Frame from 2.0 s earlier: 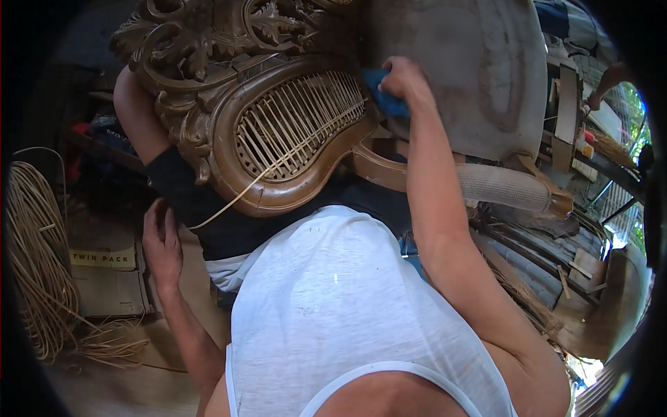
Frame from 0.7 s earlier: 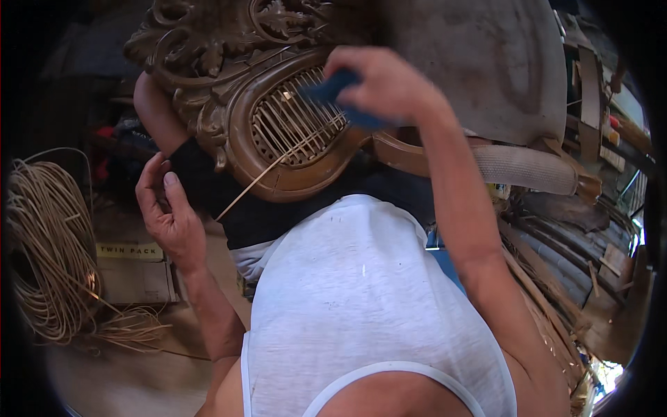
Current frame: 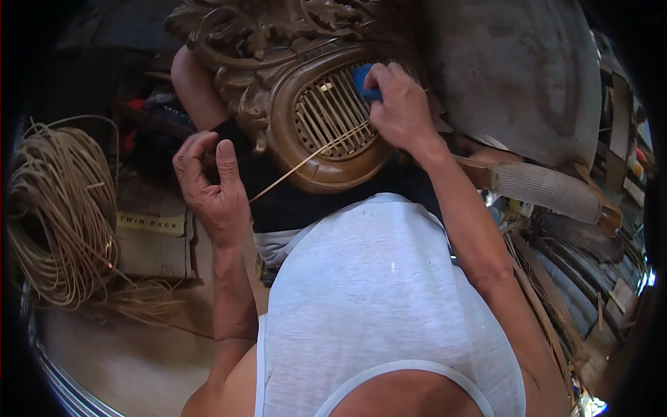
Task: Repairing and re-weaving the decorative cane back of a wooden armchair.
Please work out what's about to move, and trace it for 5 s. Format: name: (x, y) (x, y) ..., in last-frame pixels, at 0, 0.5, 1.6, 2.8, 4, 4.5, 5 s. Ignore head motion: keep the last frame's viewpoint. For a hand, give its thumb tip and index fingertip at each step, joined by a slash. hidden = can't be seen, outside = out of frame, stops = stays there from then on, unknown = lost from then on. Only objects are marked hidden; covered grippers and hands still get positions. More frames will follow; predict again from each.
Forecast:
blue sponge: (366, 81) (378, 48) (437, 69) (430, 51) stops
yellow-handled pruning shears: hidden hidden hidden (430, 227) (383, 199) (374, 190) (370, 187)
long rattan cane strand: (290, 172) (269, 185) (321, 163) (328, 170) (326, 168) (319, 165) (320, 167)
left hand: (230, 145)/(218, 137) (219, 228)/(221, 228) (268, 169)/(267, 176) (280, 160)/(265, 182) (301, 174)/(300, 193) stops
right hand: (382, 96)/(371, 83) (388, 41)/(378, 16) (411, 39)/(414, 28) (410, 238)/(428, 237) (381, 176)/(355, 208) (370, 175)/(353, 200) (363, 196)/(351, 195)

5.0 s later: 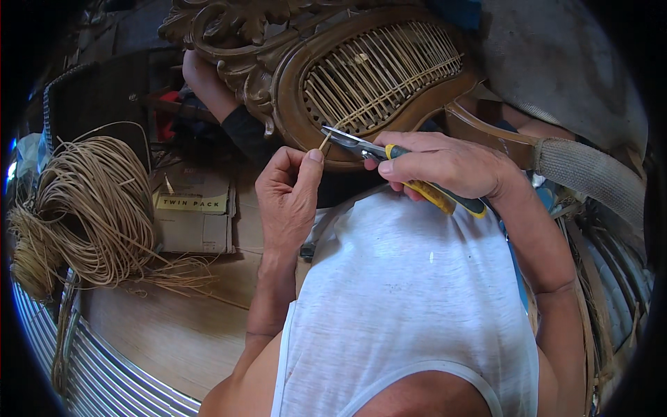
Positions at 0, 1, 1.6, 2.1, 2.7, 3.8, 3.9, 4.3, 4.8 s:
yellow-handled pruning shears: (394, 163) (501, 220) hidden hidden hidden hidden hidden hidden hidden
long rattan cane strand: (323, 144) (293, 108) (273, 112) (317, 131) (316, 124) (328, 105) (324, 105) (304, 107) (303, 110)
left hand: (314, 149)/(315, 171) (297, 118)/(298, 121) (299, 119)/(299, 107) (313, 137)/(323, 90) (314, 133)/(326, 83) (330, 121)/(328, 88) (328, 123)/(323, 96) (318, 121)/(306, 93) (321, 129)/(309, 98)
right hand: (382, 173)/(376, 171) (505, 219)/(516, 215) (476, 205)/(472, 192) (343, 133)/(342, 117) (392, 82)/(389, 84) (357, 114)/(341, 108) (351, 106)/(331, 93) (350, 120)/(327, 109) (337, 122)/(331, 116)

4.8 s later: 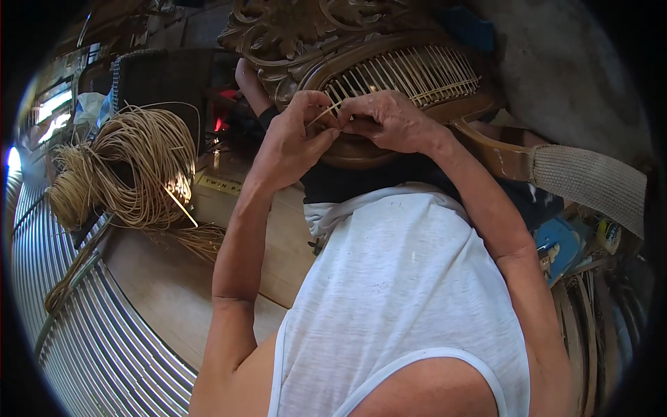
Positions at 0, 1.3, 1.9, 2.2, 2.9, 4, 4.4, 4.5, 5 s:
long rattan cane strand: (321, 115) (294, 115) (289, 128) (293, 127) (341, 94) (297, 142) (301, 140) (302, 140) (295, 151)
left hand: (334, 132)/(327, 106) (313, 127)/(303, 110) (307, 132)/(301, 123) (311, 132)/(306, 127) (334, 101)/(340, 102) (362, 96)/(364, 96) (364, 93)/(364, 101) (364, 94)/(366, 99) (354, 94)/(361, 90)
right hand: (351, 129)/(346, 123) (356, 123)/(359, 123) (347, 128)/(361, 124) (358, 122)/(369, 120) (389, 137)/(383, 125) (359, 124)/(360, 120) (356, 127)/(360, 123) (354, 126)/(359, 123) (356, 133)/(351, 127)

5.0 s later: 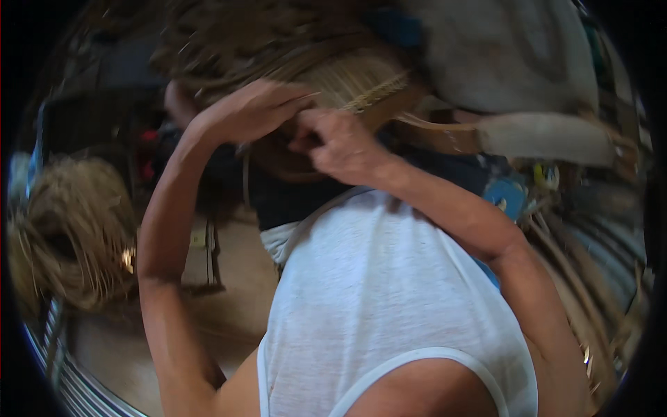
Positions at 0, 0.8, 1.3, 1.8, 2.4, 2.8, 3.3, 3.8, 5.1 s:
long rattan cane strand: (246, 177) hidden hidden hidden (274, 132) (306, 125) (309, 127) (312, 132) hidden
left hand: (301, 105)/(303, 101) (272, 96)/(271, 99) (262, 78)/(266, 83) (257, 83)/(260, 86) (279, 139)/(277, 131) (304, 131)/(304, 121) (299, 130)/(305, 124) (299, 134)/(308, 130) (261, 133)/(258, 135)
right hand: (308, 145)/(301, 140) (448, 227)/(449, 231) (426, 230)/(431, 234) (448, 222)/(444, 232) (473, 218)/(471, 222) (382, 133)/(375, 125) (329, 125)/(319, 122) (328, 126)/(321, 125) (466, 243)/(462, 244)

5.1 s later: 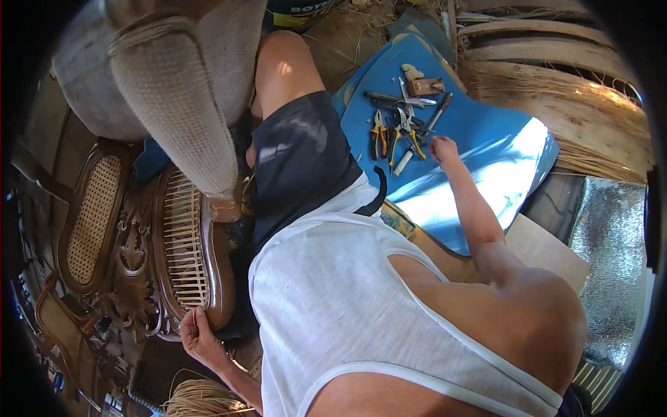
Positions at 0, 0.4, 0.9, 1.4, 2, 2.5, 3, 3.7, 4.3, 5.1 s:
long rattan cane strand: hidden hidden hidden hidden (190, 332) (199, 327) (198, 334) (191, 324) (195, 347) (200, 302)
small metal hammer: (437, 115) (435, 117) (439, 111) (482, 137) (240, 224) (187, 298) (276, 208) (404, 104) (401, 113) (396, 132)
left hand: (197, 311)/(198, 311) (191, 314)/(190, 310) (194, 320)/(194, 313) (191, 317)/(192, 311) (192, 325)/(191, 323) (202, 320)/(200, 320) (198, 326)/(195, 325) (191, 246)/(188, 237) (176, 332)/(169, 325) (168, 352)/(162, 342)
right hand: (427, 135)/(426, 137) (417, 132)/(422, 129) (428, 130)/(426, 124) (457, 139)/(457, 137) (267, 225)/(251, 218) (208, 282)/(195, 276) (292, 212)/(285, 195) (416, 121)/(423, 118) (254, 246)/(234, 230) (265, 211)/(273, 205)

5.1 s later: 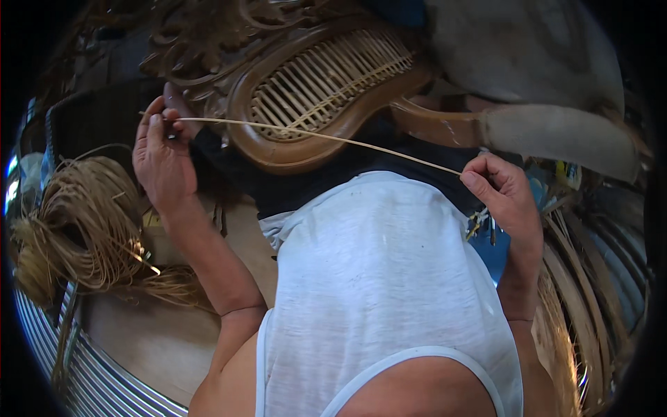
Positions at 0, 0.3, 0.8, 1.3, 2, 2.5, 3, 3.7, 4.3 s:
long rattan cane strand: (307, 132) (381, 139) (391, 144) (373, 142) (364, 128) (350, 159) (315, 160) (492, 213) hidden
left hand: (154, 117)/(161, 100) (171, 89)/(173, 77) (176, 87)/(173, 82) (173, 104)/(168, 103) (180, 100)/(175, 99) (145, 142)/(141, 141) (133, 172)/(129, 172) (403, 157)/(402, 146) (460, 171)/(459, 164)
right hand: (465, 177)/(467, 180) (503, 198)/(500, 201) (510, 208)/(507, 210) (510, 198)/(506, 200) (510, 183)/(512, 187) (501, 192)/(504, 198) (470, 169)/(474, 176) (589, 221)/(597, 219) (464, 180)/(459, 175)

